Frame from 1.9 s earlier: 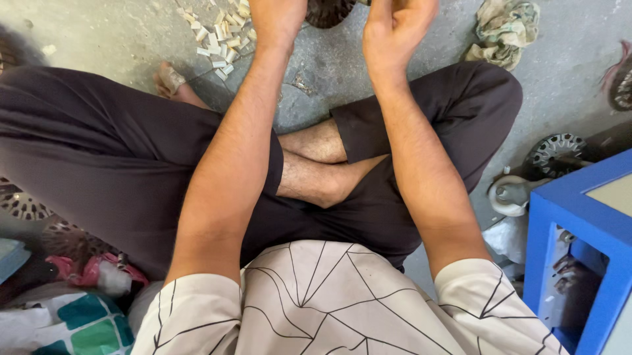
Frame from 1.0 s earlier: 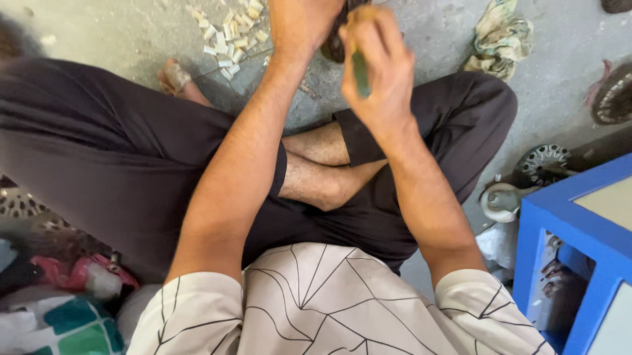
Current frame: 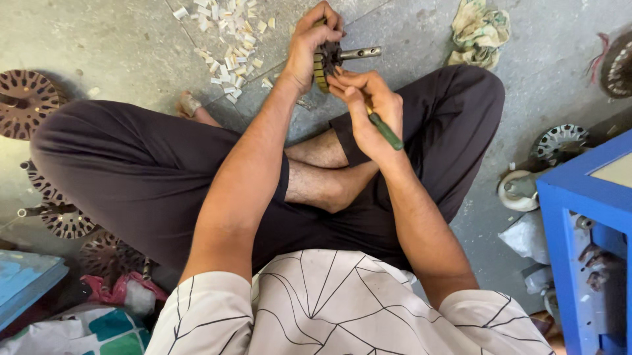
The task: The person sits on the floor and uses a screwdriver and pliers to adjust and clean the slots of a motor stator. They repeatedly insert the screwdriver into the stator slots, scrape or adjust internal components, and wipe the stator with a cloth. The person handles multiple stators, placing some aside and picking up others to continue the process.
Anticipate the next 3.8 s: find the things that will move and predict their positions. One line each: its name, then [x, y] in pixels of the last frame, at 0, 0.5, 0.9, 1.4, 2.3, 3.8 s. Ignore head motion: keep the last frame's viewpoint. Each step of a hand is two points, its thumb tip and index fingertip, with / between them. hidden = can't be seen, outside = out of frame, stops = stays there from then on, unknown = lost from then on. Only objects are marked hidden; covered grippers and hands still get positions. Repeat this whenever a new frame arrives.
brown slotted motor stator with metal shaft: [327, 59] [335, 53] [333, 54] [331, 50] [336, 49] [349, 55]
green-handled screwdriver: [369, 110] [350, 131] [380, 107] [383, 109] [380, 106] [393, 103]
left hand: [336, 35]/[327, 33] [333, 11]/[333, 30] [336, 14]/[335, 33] [332, 9]/[329, 24] [340, 10]/[336, 20] [361, 1]/[354, 38]
right hand: [351, 84]/[342, 82] [345, 94]/[339, 85] [365, 79]/[352, 75] [370, 77]/[353, 70] [369, 72]/[351, 67] [364, 78]/[374, 82]

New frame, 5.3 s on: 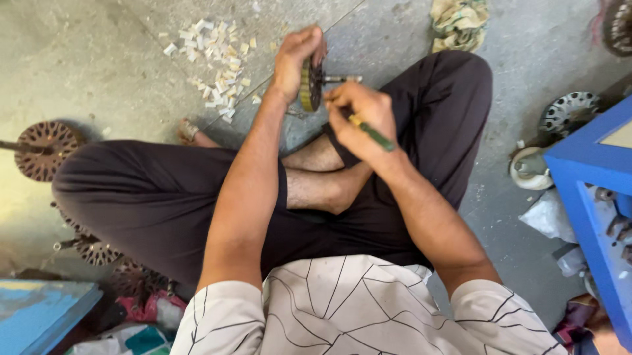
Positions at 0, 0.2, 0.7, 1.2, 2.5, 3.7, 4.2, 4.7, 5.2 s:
brown slotted motor stator with metal shaft: [312, 80] [305, 73] [313, 76] [314, 72] hidden [299, 66] [300, 66] [304, 67] [315, 72]
green-handled screwdriver: [354, 120] [367, 110] [356, 116] [319, 146] [366, 93] [356, 103] [338, 120] [331, 119] [357, 129]
left hand: [317, 30]/[314, 60] [300, 20]/[302, 54] [320, 26]/[314, 57] [311, 20]/[313, 49] unknown
right hand: [331, 101]/[339, 104] [332, 89]/[343, 91] [327, 93]/[337, 95] [316, 123]/[318, 112] [327, 75]/[342, 85] [322, 79]/[332, 85] [313, 86]/[326, 94] [315, 82]/[323, 85] [340, 91]/[352, 99]

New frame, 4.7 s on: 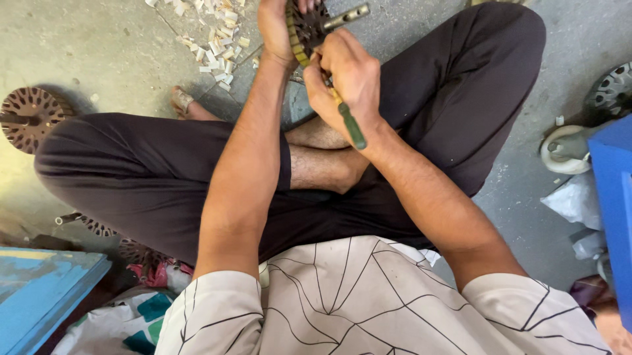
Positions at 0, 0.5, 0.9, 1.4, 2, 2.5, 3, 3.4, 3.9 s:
brown slotted motor stator with metal shaft: [307, 30] [318, 37] [321, 43] [325, 43] [321, 41] [298, 35] [298, 36] [299, 37] [294, 47]
green-handled screwdriver: [336, 98] [366, 114] [380, 89] [377, 103] [345, 126] [376, 86] [400, 17] outside outside
left hand: outside/[300, 8] outside/[304, 12] outside/[319, 13] outside/[315, 15] outside/[314, 18] outside/[286, 12] unknown
right hand: [316, 55]/[326, 60] [345, 69]/[360, 80] [342, 55]/[359, 69] [349, 66]/[365, 80] [333, 94]/[340, 86] [335, 61]/[343, 57] [349, 21]/[359, 22] outside outside

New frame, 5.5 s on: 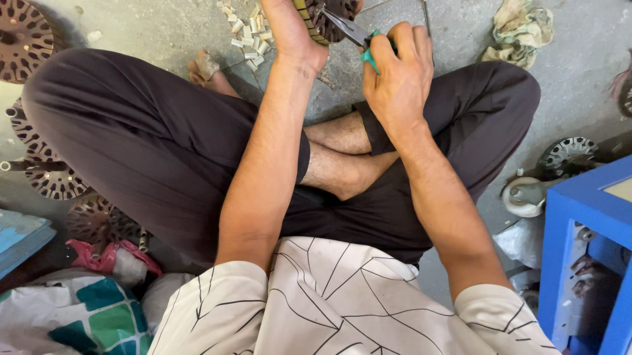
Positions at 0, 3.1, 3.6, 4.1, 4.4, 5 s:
brown slotted motor stator with metal shaft: [326, 14] hidden [315, 2] outside outside outside
teal-handled needle-nose pliers: [368, 44] [372, 44] [366, 58] [370, 63] [374, 67] [375, 63]
right hand: [370, 60]/[377, 53] [362, 55]/[376, 54] [353, 65]/[363, 80] [355, 70]/[372, 88] [358, 70]/[380, 91] [365, 67]/[384, 86]

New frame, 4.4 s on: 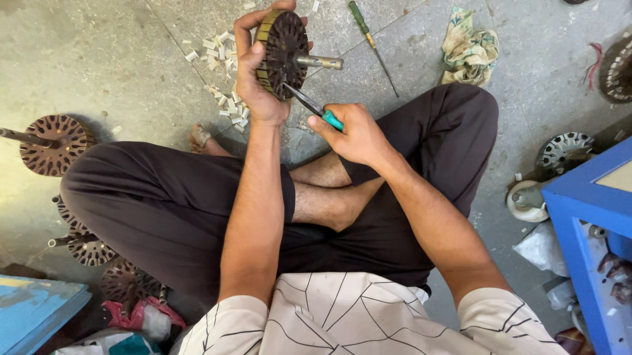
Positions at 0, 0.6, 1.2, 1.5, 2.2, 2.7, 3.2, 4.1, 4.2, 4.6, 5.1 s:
brown slotted motor stator with metal shaft: [282, 55] [277, 58] [273, 58] [280, 61] [275, 59] [277, 59] [275, 58] [278, 63] [285, 65] [295, 65] [295, 64]
teal-handled needle-nose pliers: [324, 114] [325, 111] [317, 120] [314, 117] [313, 121] [310, 119] [305, 118] [318, 118] [322, 119] [328, 116] [328, 117]
left hand: [258, 48]/[269, 21] [236, 47]/[246, 22] [233, 48]/[251, 37] [251, 50]/[264, 27] [232, 46]/[249, 31] [240, 48]/[249, 35] [234, 48]/[249, 39] [253, 50]/[257, 31] [267, 53]/[268, 24] [282, 51]/[281, 25] [267, 45]/[274, 18]
right hand: [310, 120]/[335, 132] [315, 116]/[338, 127] [307, 125]/[321, 148] [311, 118]/[325, 143] [308, 124]/[322, 146] [309, 116]/[324, 144] [305, 117]/[316, 146] [310, 121]/[325, 138] [313, 123]/[327, 141] [321, 122]/[339, 130] [317, 123]/[329, 144]

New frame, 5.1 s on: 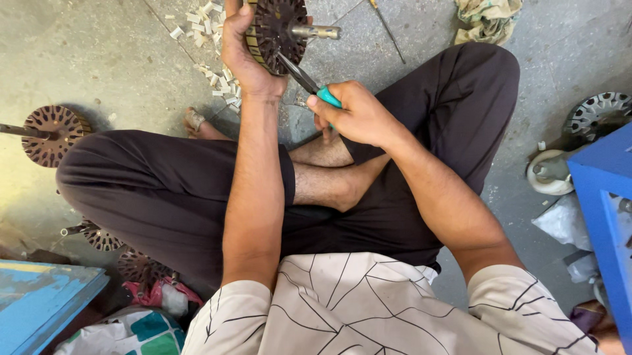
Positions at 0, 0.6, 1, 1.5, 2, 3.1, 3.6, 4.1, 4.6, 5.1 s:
brown slotted motor stator with metal shaft: [278, 33] [273, 35] [284, 35] [278, 33] [267, 30] [277, 39] [275, 35] [277, 34] [284, 46] [269, 31]
teal-handled needle-nose pliers: [319, 92] [321, 89] [329, 91] [319, 90] [307, 96] [318, 83] [319, 87] [323, 72] [326, 81] [334, 51]
left hand: [244, 13]/outside [244, 17]/outside [253, 12]/outside [241, 9]/[254, 4] [216, 17]/outside [230, 14]/outside [231, 11]/outside [241, 5]/[268, 0] [247, 17]/[275, 20] [227, 8]/[253, 1]
right hand: [307, 99]/[323, 122] [310, 98]/[331, 108] [318, 99]/[342, 107] [310, 98]/[332, 109] [297, 103]/[312, 120] [320, 95]/[329, 94] [313, 95]/[330, 94] [328, 91]/[332, 72] [322, 88]/[335, 84] [328, 61]/[348, 66]

